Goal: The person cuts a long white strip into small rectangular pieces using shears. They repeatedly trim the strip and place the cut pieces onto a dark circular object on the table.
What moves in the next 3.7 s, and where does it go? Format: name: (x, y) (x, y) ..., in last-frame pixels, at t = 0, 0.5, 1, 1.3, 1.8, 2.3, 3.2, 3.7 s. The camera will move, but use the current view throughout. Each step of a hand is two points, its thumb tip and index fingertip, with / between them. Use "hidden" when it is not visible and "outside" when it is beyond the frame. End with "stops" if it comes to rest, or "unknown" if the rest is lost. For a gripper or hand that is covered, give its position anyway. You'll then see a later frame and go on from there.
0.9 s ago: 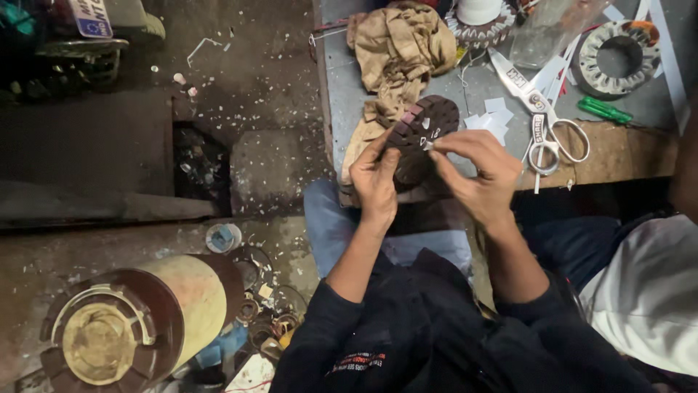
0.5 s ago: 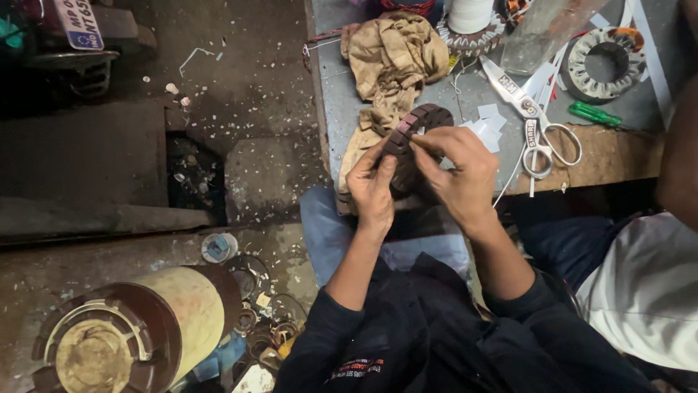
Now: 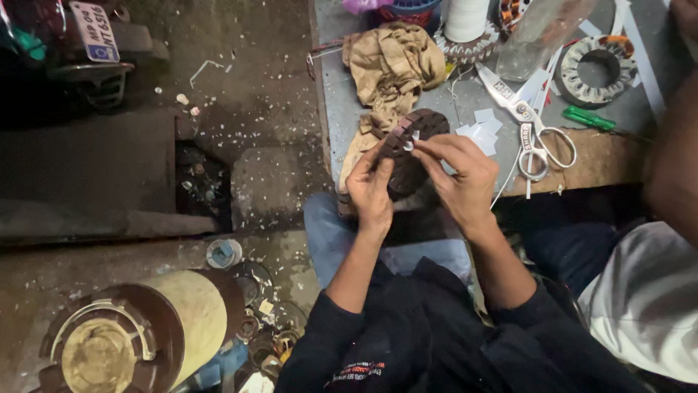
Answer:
small white insulation piece: hidden hidden hidden hidden (422, 189) (416, 216) (427, 169) (394, 141)
left hand: (388, 162)/(385, 143) (394, 155)/(379, 132) (406, 141)/(387, 128) (409, 148)/(375, 132) (412, 198)/(410, 188) (403, 214)/(404, 206) (376, 160)/(374, 140) (377, 163)/(375, 142)
right hand: (417, 153)/(422, 140) (471, 139)/(476, 129) (485, 172)/(496, 159) (495, 175)/(505, 158) (442, 202)/(437, 189) (433, 223)/(433, 210) (431, 174)/(436, 165) (398, 153)/(403, 139)

